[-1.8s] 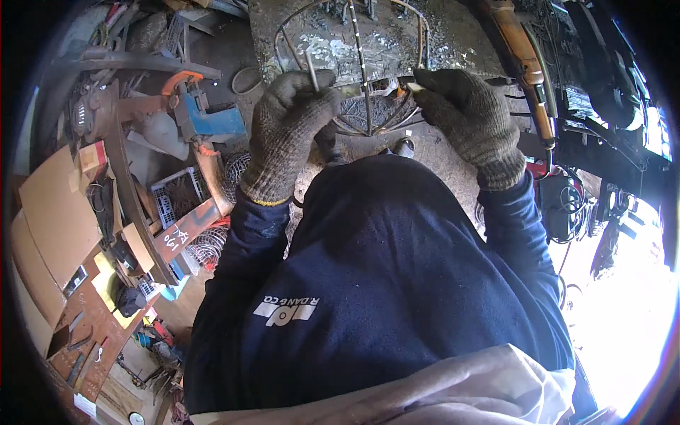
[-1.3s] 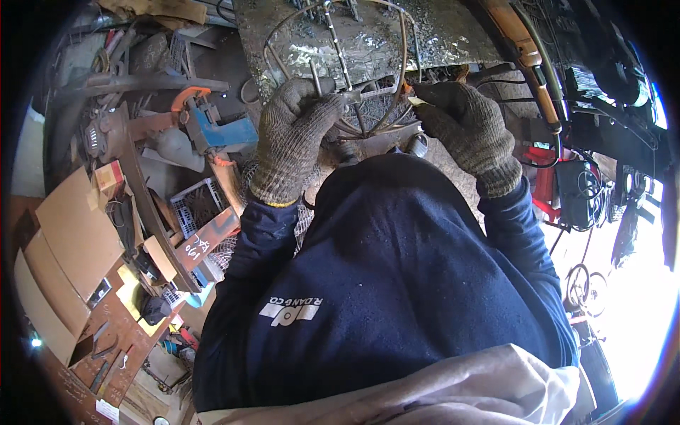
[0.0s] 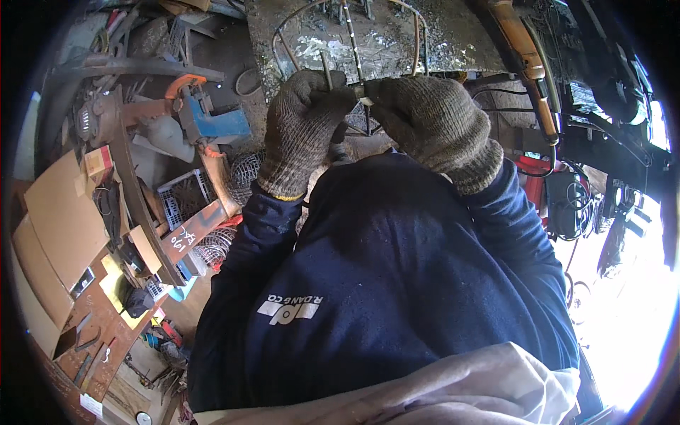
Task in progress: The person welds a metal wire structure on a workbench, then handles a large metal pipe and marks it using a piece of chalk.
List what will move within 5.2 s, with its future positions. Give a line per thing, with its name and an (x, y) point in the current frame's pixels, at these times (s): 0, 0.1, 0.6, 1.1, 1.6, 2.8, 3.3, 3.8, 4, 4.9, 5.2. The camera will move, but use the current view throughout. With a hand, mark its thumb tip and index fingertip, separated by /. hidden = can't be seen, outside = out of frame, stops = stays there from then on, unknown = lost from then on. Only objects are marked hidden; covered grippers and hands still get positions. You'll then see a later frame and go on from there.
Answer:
small white chalk piece: (365, 101) (365, 101) (385, 104) (368, 104) (412, 101) (384, 123) hidden hidden hidden (369, 118) (419, 121)
metal gauge with rod and flat plate: (330, 82) (330, 81) (286, 72) (294, 75) (342, 102) (336, 99) (336, 98) (336, 99) (335, 98) (292, 93) (329, 114)
left hand: (350, 96)/(343, 94) (348, 93)/(340, 96) (306, 86)/(304, 67) (315, 87)/(315, 86) (349, 116)/(343, 109) (352, 111)/(343, 107) (352, 111)/(340, 109) (351, 110)/(336, 114) (352, 110)/(340, 111) (312, 107)/(300, 105) (341, 127)/(334, 115)
right hand: (379, 111)/(373, 90) (380, 110)/(373, 88) (390, 115)/(391, 93) (375, 111)/(372, 96) (418, 114)/(418, 96) (394, 133)/(391, 113) (386, 131)/(375, 112) (380, 135)/(377, 110) (386, 131)/(383, 106) (382, 127)/(377, 106) (424, 135)/(428, 118)

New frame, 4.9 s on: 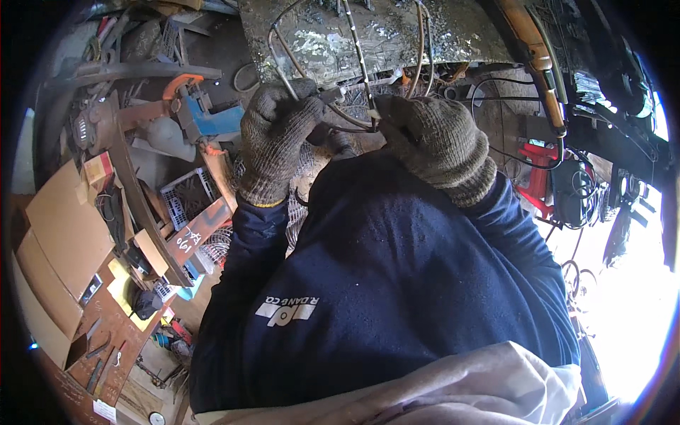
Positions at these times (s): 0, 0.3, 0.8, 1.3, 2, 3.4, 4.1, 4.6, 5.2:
small white chalk piece: (375, 114) (427, 115) (430, 147) (374, 125) (368, 112) (365, 109) (359, 156) (327, 127) hidden
metal gauge with rod and flat plate: (292, 90) (332, 111) (338, 106) (329, 100) (331, 100) (294, 110) (341, 139) (357, 144) hidden
left hand: (314, 104)/(302, 102) (346, 124)/(337, 112) (347, 117)/(341, 105) (344, 111)/(334, 101) (351, 110)/(337, 108) (313, 123)/(309, 112) (356, 165)/(362, 145) (309, 138)/(320, 125) outside
right hand: (389, 123)/(383, 101) (432, 130)/(435, 112) (438, 160)/(437, 143) (391, 142)/(391, 118) (384, 134)/(384, 109) (381, 131)/(381, 108) (376, 175)/(375, 167) (365, 159)/(377, 136) (401, 168)/(404, 149)

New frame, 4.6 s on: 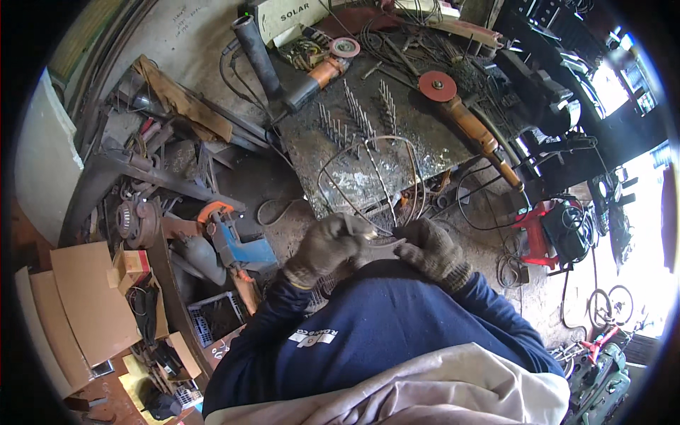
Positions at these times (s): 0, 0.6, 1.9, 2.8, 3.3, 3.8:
small white chalk piece: (368, 235) hidden hidden (318, 123) stops
left hand: (362, 239)/(366, 231) (315, 124)/(304, 122) (364, 152)/(370, 131) (474, 398)/(512, 383) (476, 402)/(505, 389) (323, 139)/(324, 134)
right hand: (395, 252)/(399, 238) (418, 265)/(417, 251) (444, 281)/(449, 285) (449, 284)/(450, 290) (450, 280)/(452, 287) (446, 274)/(446, 283)

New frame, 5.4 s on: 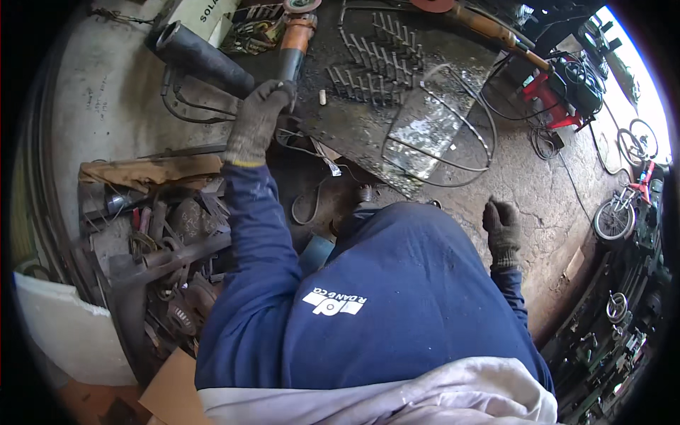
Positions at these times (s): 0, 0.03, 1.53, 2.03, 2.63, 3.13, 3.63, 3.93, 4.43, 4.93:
small white chalk piece: (323, 97) (323, 97) (416, 171) (461, 184) (437, 181) (427, 166) (416, 158) (414, 153) stops
metal gauge with rod and flat plate: hidden hidden (329, 150) (379, 155) (386, 150) (391, 157) (391, 155) (392, 155) (394, 158) (380, 159)
left hand: (293, 90)/(294, 92) (284, 95)/(288, 94) (334, 158)/(341, 140) (382, 154)/(387, 146) (386, 152)/(396, 150) (389, 162)/(396, 167) (390, 165)/(400, 167) (390, 164)/(402, 165) (392, 165)/(399, 168) (376, 169)/(380, 177)
right hand: (490, 209)/(490, 206) (486, 202)/(487, 195) (415, 176)/(410, 163) (463, 190)/(460, 181) (440, 189)/(446, 175) (426, 173)/(434, 162) (411, 169)/(424, 155) (410, 165)/(424, 151) (404, 167)/(415, 153) (406, 161)/(420, 147)

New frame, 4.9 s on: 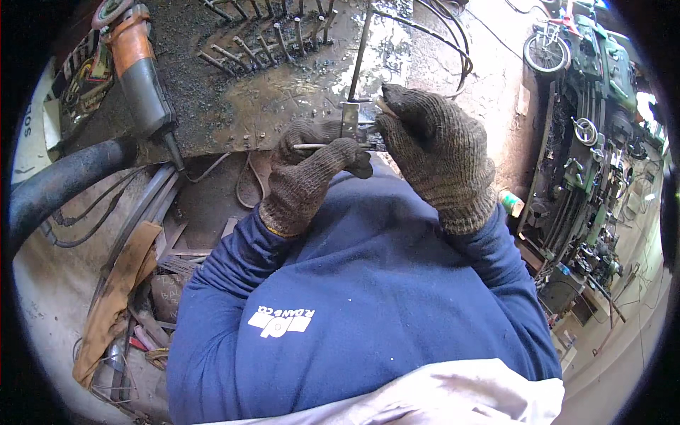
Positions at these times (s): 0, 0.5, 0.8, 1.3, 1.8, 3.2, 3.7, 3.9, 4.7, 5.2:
small white chalk piece: (384, 107) (384, 111) (380, 105) (433, 114) (413, 106) (397, 109) (397, 102) (404, 105) (423, 114) (409, 100)
metal gauge with rod and flat plate: (345, 133) (344, 133) (346, 132) (377, 126) (373, 123) (370, 131) (366, 138) (367, 135) (386, 122) (387, 121)
left hand: (350, 150)/(359, 155) (353, 154)/(352, 148) (350, 152)/(352, 158) (378, 137)/(380, 144) (381, 136)/(388, 144) (380, 148)/(380, 147) (376, 159)/(374, 150) (374, 155)/(370, 152) (392, 144)/(392, 137) (396, 138)/(399, 134)
right hand: (385, 121)/(394, 95) (388, 127)/(394, 104) (385, 128)/(389, 108) (439, 123)/(439, 106) (418, 122)/(420, 98) (403, 128)/(404, 99) (402, 121)/(403, 92) (403, 126)/(402, 97) (427, 131)/(430, 104) (411, 124)/(415, 93)

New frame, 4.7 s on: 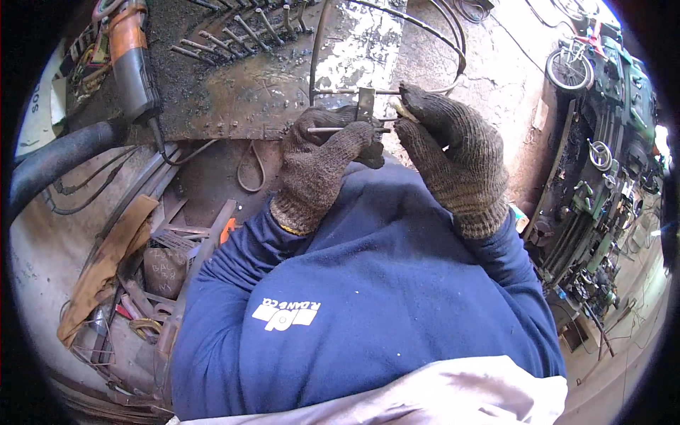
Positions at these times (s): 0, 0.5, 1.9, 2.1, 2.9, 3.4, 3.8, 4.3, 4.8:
small white chalk piece: (402, 109) (383, 94) (388, 106) (430, 102) (409, 97) (397, 101) (403, 93) (404, 94) (439, 100)
metal gauge with rod and flat plate: (361, 117) (360, 115) (357, 125) (377, 122) (377, 117) (376, 115) (369, 124) (371, 123) (398, 122)
left hand: (365, 140)/(368, 134) (367, 135)/(373, 130) (362, 142)/(363, 145) (378, 135)/(382, 132) (379, 132)/(383, 127) (379, 134)/(386, 128) (369, 151)/(388, 135) (375, 141)/(379, 136) (399, 132)/(402, 130)
right hand: (405, 130)/(410, 99) (384, 120)/(391, 86) (397, 128)/(397, 96) (429, 121)/(437, 95) (412, 119)/(415, 88) (403, 126)/(404, 92) (403, 115)/(409, 85) (403, 118)/(412, 87) (439, 118)/(447, 93)

